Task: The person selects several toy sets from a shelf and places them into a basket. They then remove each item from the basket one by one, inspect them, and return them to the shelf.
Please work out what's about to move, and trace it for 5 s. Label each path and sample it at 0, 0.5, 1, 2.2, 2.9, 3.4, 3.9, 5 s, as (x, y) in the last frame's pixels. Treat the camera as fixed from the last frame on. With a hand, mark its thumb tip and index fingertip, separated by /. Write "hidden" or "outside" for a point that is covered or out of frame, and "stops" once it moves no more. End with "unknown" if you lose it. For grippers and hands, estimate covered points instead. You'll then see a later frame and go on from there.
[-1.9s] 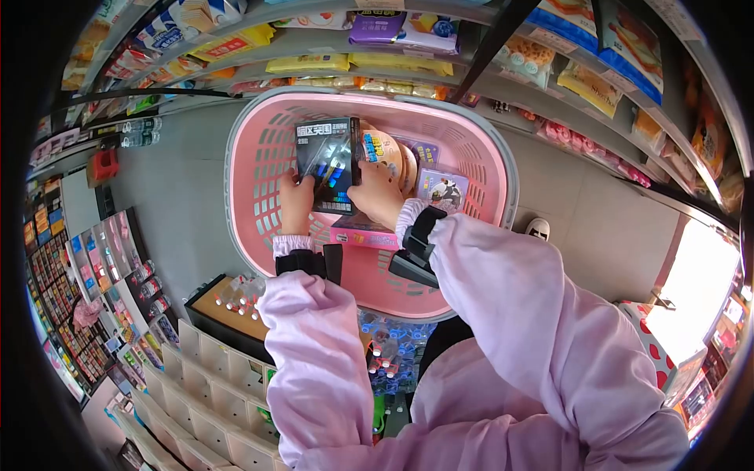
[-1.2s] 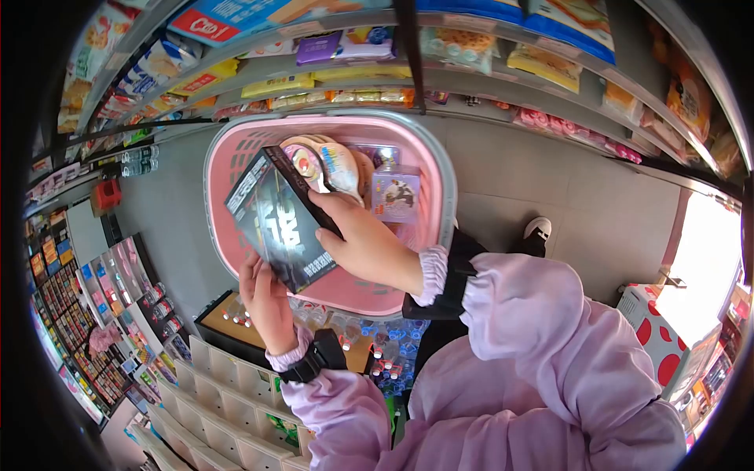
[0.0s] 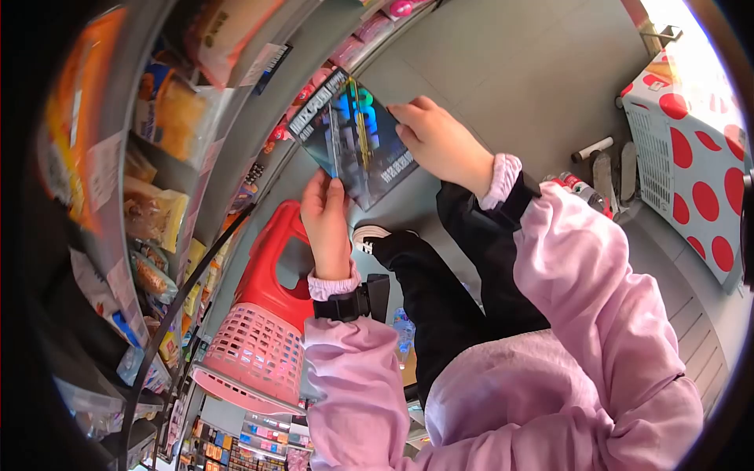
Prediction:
black holographic toy box: (356, 137) (292, 79) (272, 78) (274, 88) stops
pink frying-pan toy set: (229, 361) (229, 361) (229, 361) (229, 361) (229, 361) (229, 361) (232, 369) (227, 419)
left hand: (334, 181)/(334, 164) (290, 118)/(274, 103) (268, 101)/(253, 91) (374, 283)/(370, 264) (249, 410)/(241, 403) (248, 378)/(246, 368) (242, 372)/(243, 367) (244, 424)/(240, 420)
right hand: (399, 128)/(393, 113) (326, 70)/(324, 54) (297, 71)/(287, 56) (362, 269)/(354, 264) (252, 432)/(245, 426) (237, 387)/(227, 374) (235, 359)/(233, 347) (259, 426)/(241, 412)

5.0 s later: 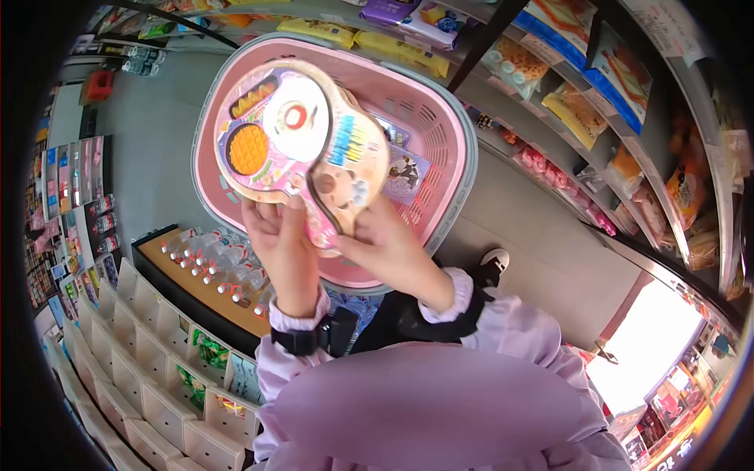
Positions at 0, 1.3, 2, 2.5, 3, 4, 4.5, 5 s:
pink frying-pan toy set: (302, 147) (516, 138) (499, 92) (503, 99) (506, 105) stops
purple frying-pan toy set: hidden (331, 146) (331, 146) (331, 146) (331, 146) (331, 146) (319, 130) (297, 133)
left hand: (298, 197)/(262, 174) (528, 157)/(501, 134) (520, 118)/(516, 114) (528, 129)/(521, 121) (516, 180)/(512, 175) (293, 175)/(299, 161) (315, 138)/(319, 132) (294, 145)/(301, 143)
right hand: (337, 241)/(342, 186) (535, 171)/(533, 159) (528, 121)/(523, 116) (532, 126)/(530, 122) (527, 162)/(525, 153) (340, 147)/(337, 125) (348, 125)/(360, 111) (328, 125)/(328, 122)

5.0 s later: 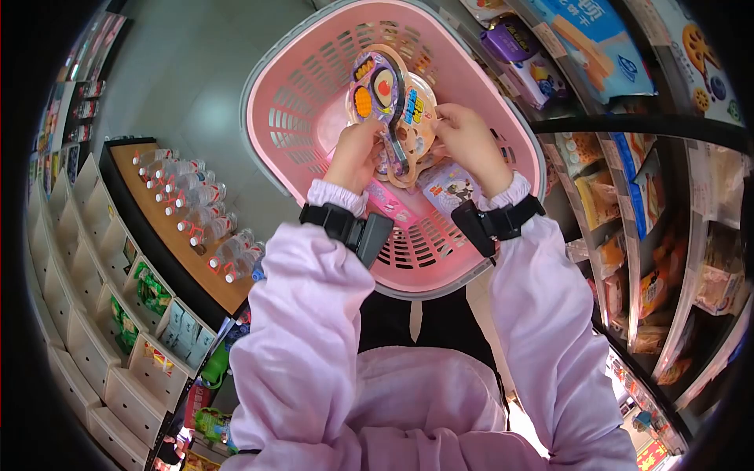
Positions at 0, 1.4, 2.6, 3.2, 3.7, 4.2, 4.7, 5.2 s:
purple frying-pan toy set: (388, 110) (539, 236) (541, 165) stops
left hand: (383, 120)/(386, 121) (531, 246)/(531, 239) (545, 183)/(543, 174) (544, 187)/(541, 173) (538, 210)/(538, 202) (538, 311)/(543, 302) (424, 140)/(423, 122) (388, 113)/(381, 108)
right hand: (433, 122)/(428, 118) (554, 264)/(548, 259) (552, 194)/(550, 191) (551, 193)/(552, 191) (550, 212)/(552, 203) (572, 241)/(570, 226) (460, 133)/(459, 111) (438, 141)/(440, 141)

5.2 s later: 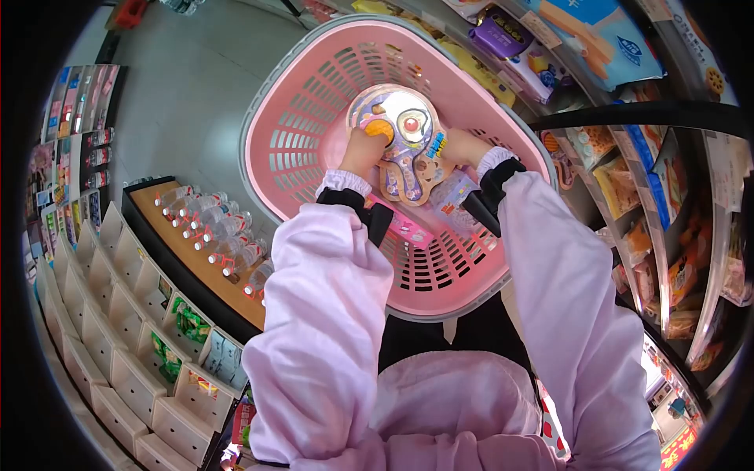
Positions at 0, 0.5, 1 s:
purple frying-pan toy set: (401, 139) (398, 142) (499, 244)
left hand: (387, 136)/(380, 131) (357, 137)/(356, 136) (448, 262)/(452, 232)
right hand: (445, 154)/(448, 153) (432, 146)/(429, 141) (561, 273)/(547, 260)

